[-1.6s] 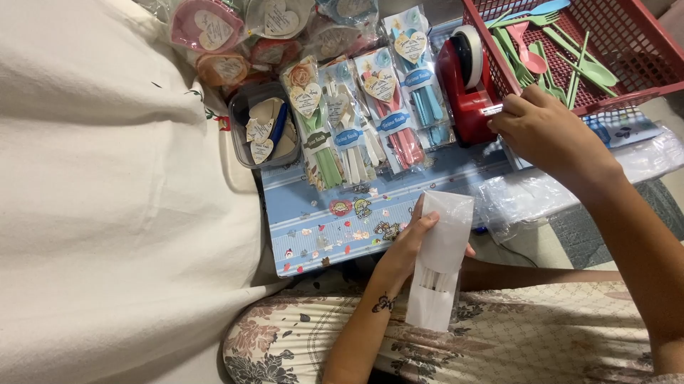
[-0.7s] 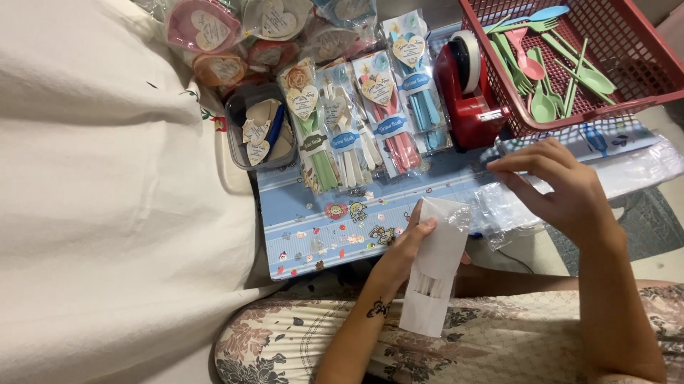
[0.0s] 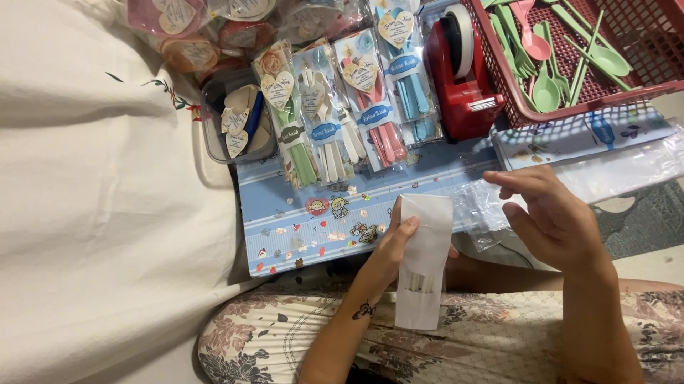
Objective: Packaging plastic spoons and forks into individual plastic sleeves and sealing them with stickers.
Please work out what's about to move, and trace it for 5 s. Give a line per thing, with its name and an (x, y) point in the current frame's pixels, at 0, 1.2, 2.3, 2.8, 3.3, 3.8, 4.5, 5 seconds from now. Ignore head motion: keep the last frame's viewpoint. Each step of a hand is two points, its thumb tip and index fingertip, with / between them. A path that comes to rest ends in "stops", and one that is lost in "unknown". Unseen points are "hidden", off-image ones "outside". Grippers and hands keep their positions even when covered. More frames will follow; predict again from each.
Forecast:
white cutlery packet with rose card: (423, 262) (422, 260) (423, 258) (390, 224) (397, 81) (399, 32) (337, 100) (324, 107)
left hand: (417, 219)/(434, 206) (404, 213)/(427, 200) (413, 221)/(428, 203) (361, 234)/(331, 200) (350, 238)/(346, 198) (396, 230)/(395, 202) (350, 219)/(347, 196) (351, 218)/(347, 195)
right hand: (507, 207)/(498, 178) (450, 232)/(430, 200) (485, 211)/(462, 195) (424, 283)/(402, 226) (407, 120)/(395, 72) (401, 79)/(397, 23) (358, 165)/(341, 108) (332, 159)/(311, 129)

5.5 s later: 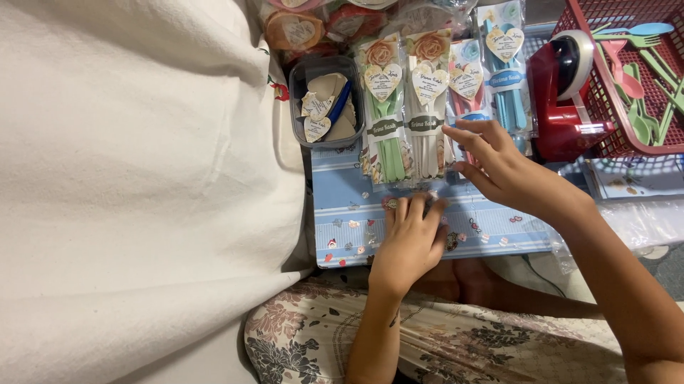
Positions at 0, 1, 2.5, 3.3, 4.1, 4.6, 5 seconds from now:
clear plastic sleeve: hidden outside (502, 239) (469, 218) (482, 222) (474, 210) (474, 205)
blue floral backing card: (641, 179) (641, 179) (641, 179) (641, 179) (670, 173) (658, 183) (619, 160)
left hand: (445, 228)/(443, 205) (486, 241)/(489, 222) (548, 332)/(568, 256) (526, 252)/(534, 255) (528, 251)/(533, 253) (519, 241)/(519, 244) (501, 230)/(501, 233)
right hand: (458, 169)/(443, 133) (608, 253)/(600, 236) (589, 275)/(570, 272) (655, 209)/(656, 189) outside/(682, 177) outside (666, 249)/outside

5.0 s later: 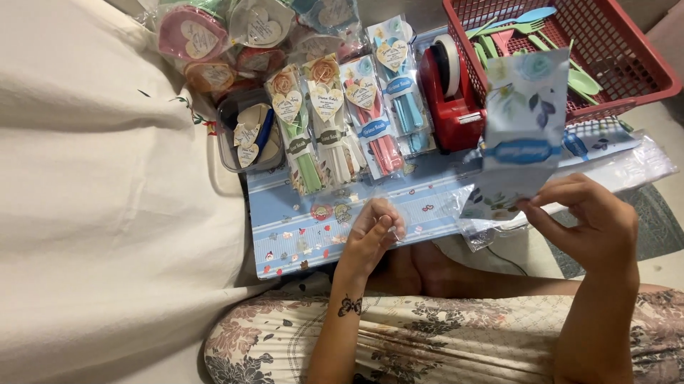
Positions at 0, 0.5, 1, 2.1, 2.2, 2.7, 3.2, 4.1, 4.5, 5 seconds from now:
blue floral backing card: (520, 137) (485, 166) (418, 207) (491, 273) (488, 277) (482, 273) (474, 275) (474, 266) (460, 260) (454, 253)
left hand: (388, 218)/(392, 220) (386, 217)/(388, 220) (401, 225)/(408, 225) (371, 215)/(374, 218) (370, 213)/(373, 217) (373, 212)/(377, 217) (375, 213)/(385, 218) (398, 221)/(402, 220) (418, 242)/(421, 220) (421, 244)/(426, 234)
right hand: (521, 211)/(538, 202) (510, 207)/(506, 183) (457, 235)/(441, 219) (480, 264)/(461, 202) (476, 269)/(455, 212) (473, 268)/(458, 204) (460, 273)/(436, 218) (457, 261)/(432, 211) (449, 260)/(434, 201) (449, 250)/(430, 214)

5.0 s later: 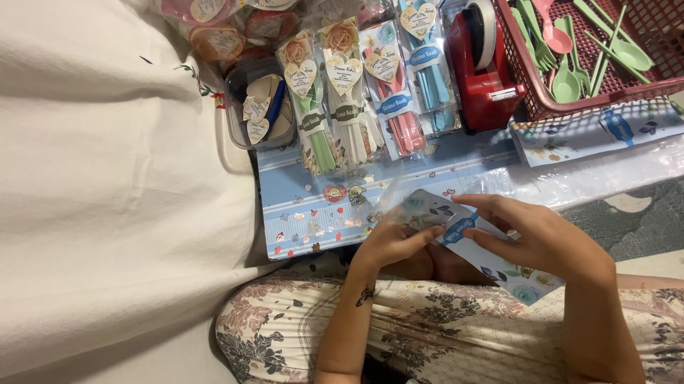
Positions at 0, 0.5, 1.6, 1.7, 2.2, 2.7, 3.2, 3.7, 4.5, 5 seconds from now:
clear plastic sleeve: (385, 195) (368, 203) (397, 202) (396, 202) (394, 204) (403, 202) (399, 202) (409, 230) (421, 227) (408, 192)
blue floral backing card: (477, 242) (448, 225) (389, 200) (388, 199) (383, 201) (390, 198) (383, 196) (397, 233) (408, 227) (393, 187)
left hand: (441, 231)/(447, 221) (436, 227)/(435, 209) (427, 214)/(446, 191) (423, 210)/(442, 188) (424, 215)/(437, 172) (416, 201)/(426, 172) (423, 204)/(437, 176) (450, 268)/(443, 203) (450, 264)/(448, 200) (424, 233)/(388, 237)
right hand: (472, 240)/(453, 200) (480, 237)/(464, 214) (472, 233)/(459, 199) (479, 230)/(467, 191) (472, 220)/(468, 173) (469, 215)/(473, 172) (461, 222)/(458, 184) (491, 210)/(481, 205) (499, 218)/(492, 215) (490, 215)/(493, 212)

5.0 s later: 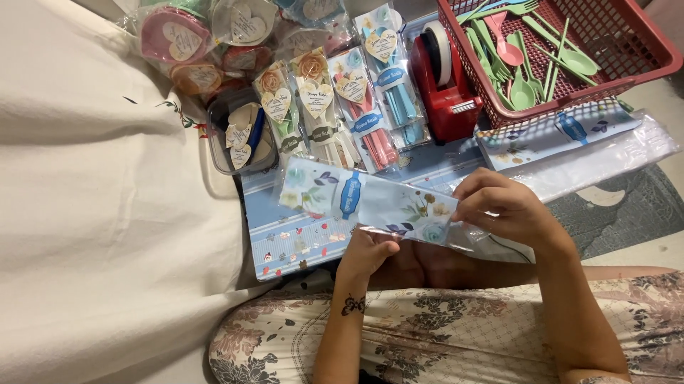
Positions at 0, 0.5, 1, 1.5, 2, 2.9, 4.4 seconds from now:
clear plastic sleeve: (383, 205) (388, 235) (369, 243) (353, 254) (375, 269) (347, 233) (372, 230)
blue floral backing card: (369, 202) (373, 235) (353, 241) (339, 248) (355, 263) (330, 233) (367, 231)
pink plastic spoon: (502, 44) (502, 44) (502, 44) (502, 44) (493, 42) (622, 30) (429, 222)
left hand: (401, 243)/(370, 250) (406, 265)/(400, 211) (387, 273)/(379, 220) (369, 279)/(367, 227) (382, 303)/(385, 242) (363, 250)/(354, 207) (422, 249)/(403, 203)
right hand: (460, 221)/(461, 217) (475, 229)/(470, 228) (570, 109)/(561, 104) (508, 63)/(514, 56) (493, 59)/(515, 49) (637, 73)/(627, 62) (474, 225)/(486, 221)

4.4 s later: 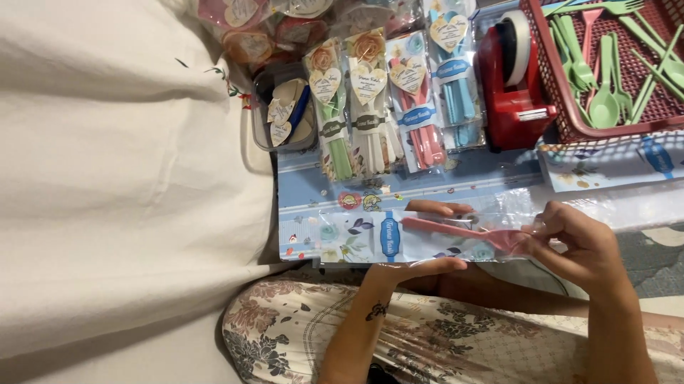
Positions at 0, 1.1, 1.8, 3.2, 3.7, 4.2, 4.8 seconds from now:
clear plastic sleeve: (411, 237) (405, 232) (416, 224) (455, 223) (460, 221) (429, 227) (424, 245)
blue floral backing card: (406, 237) (397, 231) (408, 224) (439, 220) (445, 217) (411, 220) (408, 237)
pink plastic spoon: (470, 234) (451, 237) (450, 231) (431, 225) (424, 226) (389, 222) (383, 236)
left hand: (463, 267)/(452, 213) (416, 283)/(438, 212) (409, 245)/(409, 210) (396, 205)/(414, 184) (404, 203)/(429, 185) (374, 201)/(407, 186) (369, 210)/(409, 201)
right hand: (522, 247)/(537, 245) (508, 250)/(494, 235) (525, 239)/(525, 225) (543, 259)/(511, 224) (529, 257)/(496, 239) (567, 276)/(553, 270) (601, 51)/(599, 44)

